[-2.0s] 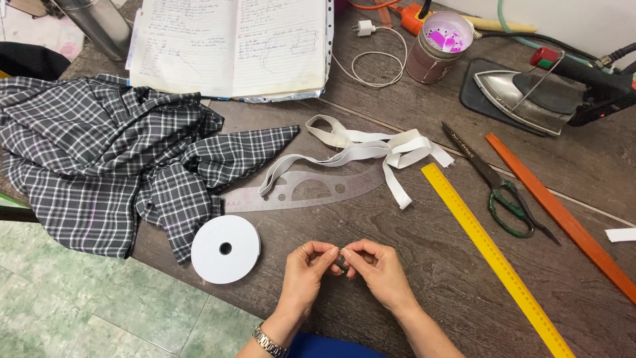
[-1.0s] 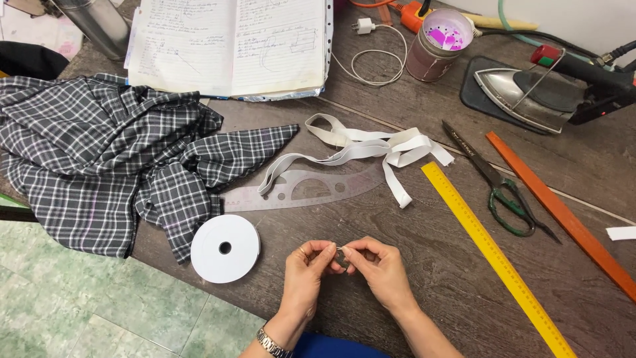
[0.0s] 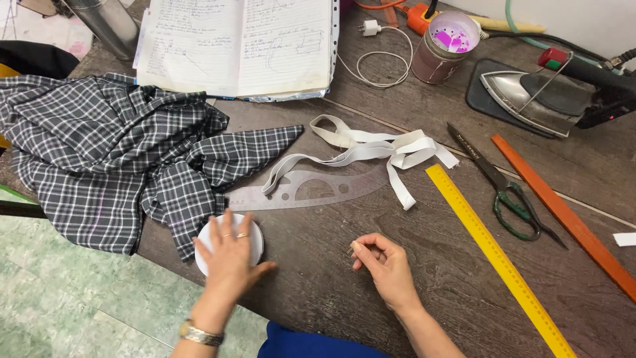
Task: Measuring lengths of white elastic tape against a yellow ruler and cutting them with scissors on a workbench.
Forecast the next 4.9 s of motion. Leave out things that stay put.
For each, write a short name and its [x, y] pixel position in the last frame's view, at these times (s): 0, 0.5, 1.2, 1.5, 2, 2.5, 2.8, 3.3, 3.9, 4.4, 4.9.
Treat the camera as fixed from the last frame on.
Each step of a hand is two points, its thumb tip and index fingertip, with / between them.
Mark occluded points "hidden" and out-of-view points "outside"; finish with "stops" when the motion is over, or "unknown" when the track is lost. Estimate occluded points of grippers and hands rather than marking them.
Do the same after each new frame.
roll of white elastic tape: [229, 246] [274, 242] [338, 260] stops
small metal pin: [352, 247] [356, 246] [356, 257] [357, 259] [356, 257] [357, 258] [358, 258] [357, 256] [347, 258] [348, 256] [350, 254]
left hand: [279, 264]/[252, 212] [283, 280]/[269, 209] [350, 302]/[338, 219] [350, 303]/[339, 220] [347, 303]/[336, 220] [348, 302]/[336, 220] [351, 299]/[337, 218] [353, 297]/[340, 227] [344, 261]/[343, 258] stops
right hand: [354, 245]/[352, 250] [359, 245]/[357, 249] [363, 257]/[360, 259] [362, 259]/[359, 260] [364, 262]/[362, 264] [364, 264]/[362, 265] [365, 262]/[363, 263] [362, 258]/[361, 261] [353, 259]/[352, 261] stops

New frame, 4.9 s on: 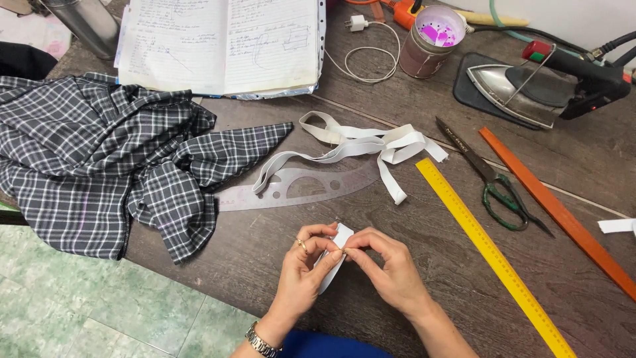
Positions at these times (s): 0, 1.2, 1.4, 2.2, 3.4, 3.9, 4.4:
left hand: [339, 252]/[340, 255] [346, 251]/[345, 254] [342, 248]/[342, 250] [340, 243]/[342, 244] stops

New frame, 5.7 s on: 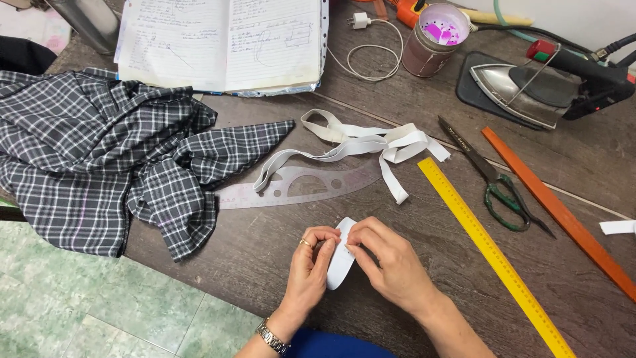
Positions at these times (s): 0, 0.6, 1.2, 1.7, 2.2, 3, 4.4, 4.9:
roll of white elastic tape: [340, 255] [340, 252] [342, 252] [345, 258] [343, 260] [344, 260] [208, 57] [206, 62]
left hand: [331, 239]/[338, 243] [356, 275]/[343, 235] [346, 271]/[344, 227] [341, 279]/[353, 233] [341, 280]/[357, 237] [339, 277]/[362, 234] [222, 47]/[190, 45] [318, 218]/[323, 217]
right hand: [349, 246]/[351, 246] [349, 245]/[352, 249] [348, 245]/[354, 252] [353, 252]/[355, 253] [352, 257]/[356, 258] [346, 256]/[346, 252] [409, 240]/[400, 240] [477, 239]/[470, 240]

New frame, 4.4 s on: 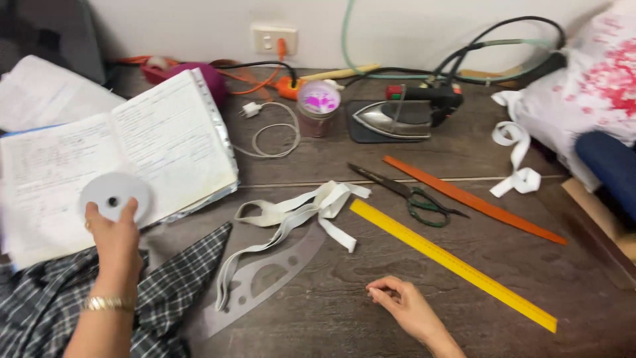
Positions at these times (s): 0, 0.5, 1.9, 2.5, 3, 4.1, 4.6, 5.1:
green-handled scissors: [408, 192] [408, 192] [408, 192] [415, 192] [453, 193] [464, 200] stops
short white elastic strip: [323, 194] [323, 194] [323, 194] [323, 194] [323, 194] [439, 279] [401, 289] [398, 297]
left hand: [132, 199]/[95, 208] [289, 301]/[294, 296] [345, 288]/[346, 287] [347, 290]/[347, 288] [349, 290]/[348, 288] [436, 291]/[420, 285] [335, 308]/[336, 314] [312, 298]/[298, 297]
right hand: [372, 288]/[365, 289] [420, 255]/[416, 256] [450, 192]/[447, 180] [406, 199]/[408, 187] [415, 192]/[414, 185] [459, 253]/[449, 249] [440, 261]/[430, 258] [440, 267]/[431, 264]

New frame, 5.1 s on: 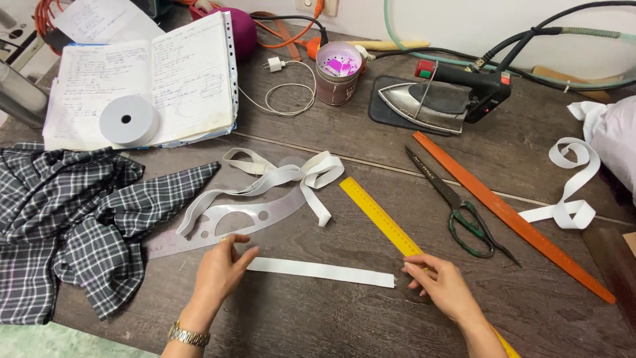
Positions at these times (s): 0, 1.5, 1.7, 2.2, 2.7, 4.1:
stitched white elastic loop: [245, 191] [347, 258] [345, 262] [343, 270] [342, 274] [262, 285]
left hand: [259, 250]/[250, 246] [366, 265]/[362, 241] [356, 261]/[357, 262] [361, 268]/[364, 272] [365, 273]/[370, 276] [210, 298]/[231, 279]
right hand: [408, 268]/[401, 263] [378, 267]/[370, 246] [384, 268]/[376, 251] [385, 270]/[374, 254] [385, 269]/[373, 257] [282, 278]/[274, 283]

